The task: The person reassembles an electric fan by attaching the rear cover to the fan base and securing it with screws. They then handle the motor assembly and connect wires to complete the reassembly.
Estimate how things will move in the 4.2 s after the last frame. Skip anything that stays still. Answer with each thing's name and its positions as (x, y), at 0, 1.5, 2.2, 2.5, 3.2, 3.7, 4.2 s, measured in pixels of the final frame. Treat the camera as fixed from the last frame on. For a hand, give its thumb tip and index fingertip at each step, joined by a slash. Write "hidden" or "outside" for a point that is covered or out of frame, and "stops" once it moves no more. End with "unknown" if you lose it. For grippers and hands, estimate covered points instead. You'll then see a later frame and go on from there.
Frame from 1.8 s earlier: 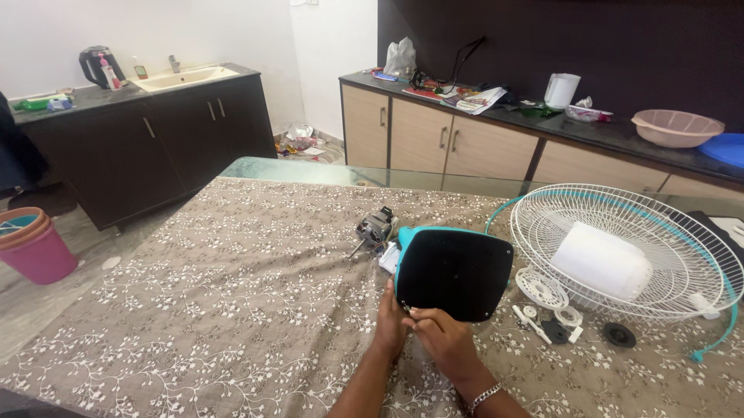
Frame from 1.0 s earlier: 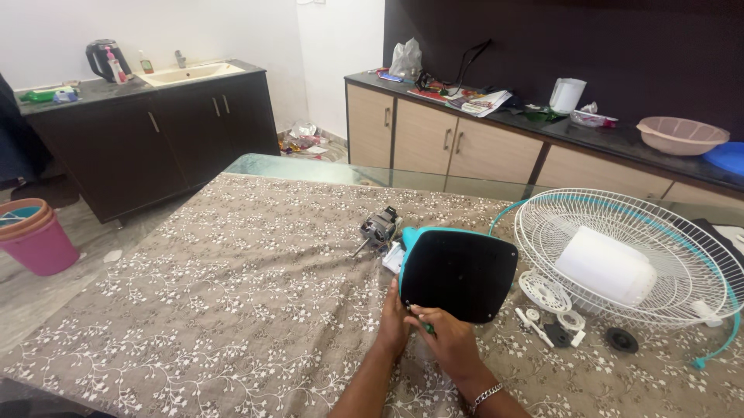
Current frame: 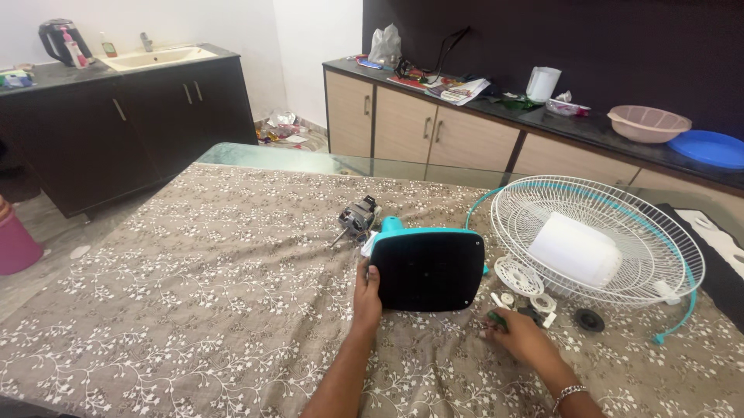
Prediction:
green-handled screwdriver: (496, 319) (453, 283) (402, 250) (399, 250) (423, 279) (423, 306) (412, 321)
left hand: (371, 266)/(375, 257) (391, 265)/(373, 245) (381, 263)/(385, 239) (380, 263)/(386, 239) (392, 255)/(381, 248) stops
right hand: (489, 335)/(492, 320) (437, 292)/(442, 291) (393, 255)/(391, 253) (389, 252)/(387, 251) (409, 279)/(410, 284) (415, 308)/(414, 311) (404, 327)/(406, 324)

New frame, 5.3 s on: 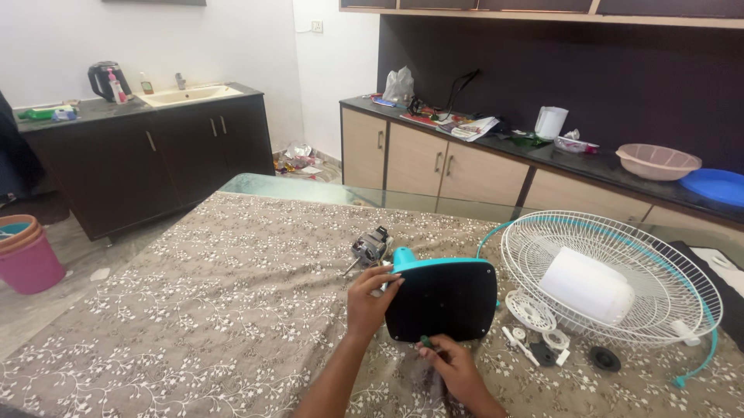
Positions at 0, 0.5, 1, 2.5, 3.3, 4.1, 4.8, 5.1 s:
green-handled screwdriver: (427, 343) (434, 327) (424, 295) (403, 290) (399, 299) (397, 283) stops
right hand: (424, 350)/(419, 344) (432, 332)/(433, 319) (424, 302)/(427, 288) (409, 308)/(400, 295) (403, 307)/(386, 298) (403, 305)/(395, 288) (401, 309)/(392, 297) (401, 309)/(391, 294)

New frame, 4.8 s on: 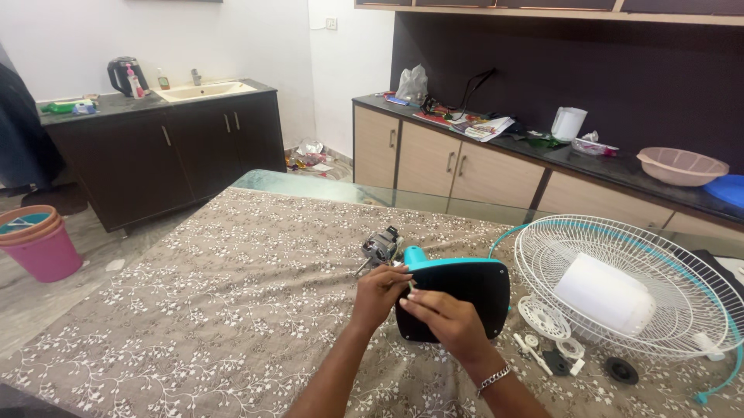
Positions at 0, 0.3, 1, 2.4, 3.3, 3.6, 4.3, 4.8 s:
teal fan base with black bottom cover: (452, 297) (456, 298) (456, 295) (460, 304) (458, 308) (459, 316) (432, 325) (384, 310)
green-handled screwdriver: (412, 291) (413, 287) (422, 288) (551, 393) (537, 358) (540, 373) stops
grey metal fan motor: (381, 246) (381, 246) (381, 246) (381, 246) (381, 246) (382, 248) (382, 233) (372, 209)
white plastic neck bracket: (393, 280) (393, 280) (393, 280) (393, 280) (381, 263) (380, 270) (354, 239) (345, 231)
left hand: (405, 282)/(409, 275) (406, 282)/(413, 275) (412, 284)/(414, 274) (444, 323)/(415, 285) (391, 288)/(368, 258) (385, 291)/(372, 261) (357, 259)/(337, 236) (327, 257)/(334, 261)
right hand: (415, 312)/(406, 299) (416, 312)/(406, 296) (435, 306)/(428, 297) (542, 396)/(550, 387) (524, 354)/(534, 340) (504, 309)/(538, 280) (468, 310)/(476, 285) (422, 301)/(431, 283)

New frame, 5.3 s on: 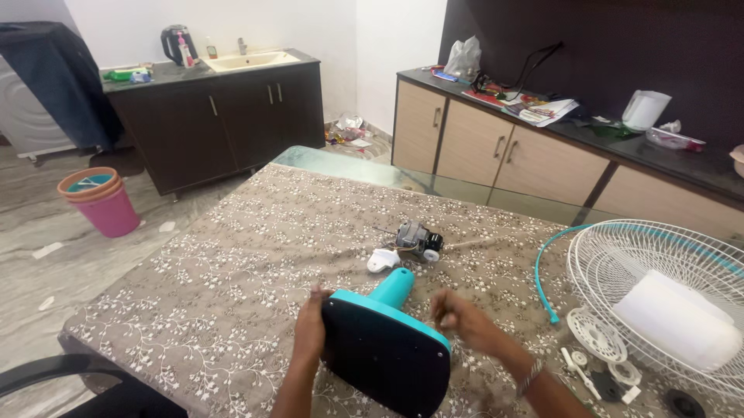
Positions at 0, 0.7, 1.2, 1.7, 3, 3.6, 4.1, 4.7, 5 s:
teal fan base with black bottom cover: (386, 343) (374, 343) (374, 342) (354, 334) (420, 400) (459, 340) (423, 345) stops
grey metal fan motor: (417, 240) (423, 255) (428, 255) (478, 311) (551, 380) (564, 382) (557, 390) (561, 390) (557, 379)
white plastic neck bracket: (384, 260) (384, 260) (393, 270) (433, 303) (497, 361) (508, 354) (499, 356) (505, 342) (518, 353)
left hand: (310, 288)/(334, 294) (312, 284)/(324, 298) (315, 272)/(329, 286) (332, 242)/(348, 267) (390, 335)/(372, 306) (412, 323)/(419, 271) (466, 330)/(467, 288) (512, 360)/(502, 327) (510, 371)/(518, 340)
right hand: (438, 308)/(430, 312) (429, 283)/(417, 235) (425, 278)/(425, 239) (459, 320)/(480, 283) (522, 375)/(543, 345) (534, 371)/(560, 350) (541, 372)/(558, 356) (540, 379)/(573, 365) (546, 370)/(569, 359)

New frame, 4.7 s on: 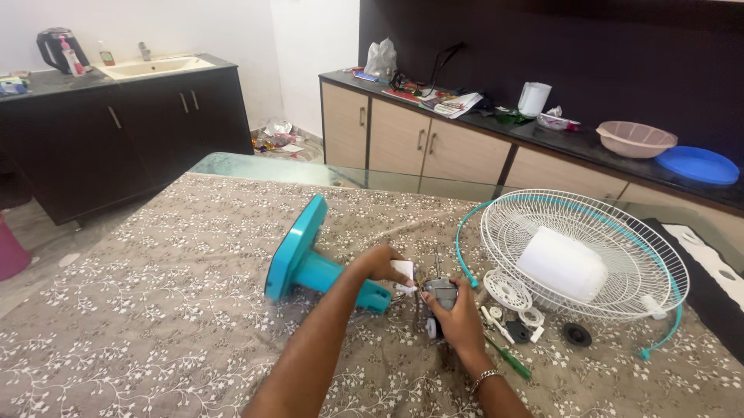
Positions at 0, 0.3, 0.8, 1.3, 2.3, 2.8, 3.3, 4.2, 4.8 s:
grey metal fan motor: (439, 296) (439, 290) (437, 291) (436, 291) (435, 289) (430, 290) (431, 288) (419, 285) (423, 287)
white plastic neck bracket: (402, 274) (407, 276) (400, 296) (402, 295) (413, 304) hidden hidden (361, 292) (371, 287)
left hand: (410, 288)/(403, 266) (405, 294)/(410, 268) (399, 308)/(404, 292) (410, 313)/(415, 302) (424, 308)/(416, 284) (419, 306)/(426, 296) (434, 308)/(435, 304) (413, 292)/(420, 283) (425, 299)/(431, 294)
right hand: (427, 294)/(453, 280) (431, 286)/(451, 277) (427, 295)/(453, 268) (430, 306)/(454, 282) (429, 336)/(436, 331) (441, 315)/(443, 314) (452, 312)/(459, 303) (439, 292)/(434, 287) (449, 295)/(439, 289)

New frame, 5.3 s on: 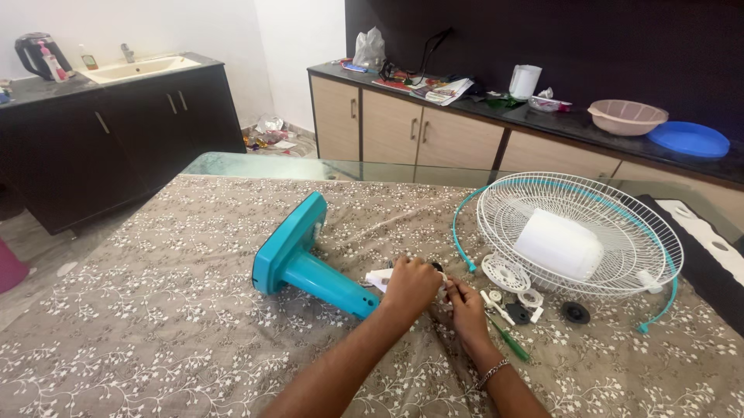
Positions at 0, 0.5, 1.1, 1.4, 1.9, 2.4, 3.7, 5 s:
right hand: (450, 284)/(442, 280) (446, 285)/(439, 281) (446, 285)/(441, 279) (444, 287)/(437, 281) (457, 285)/(457, 280) (492, 309)/(491, 300) (509, 313)/(505, 306) (524, 306)/(511, 298)

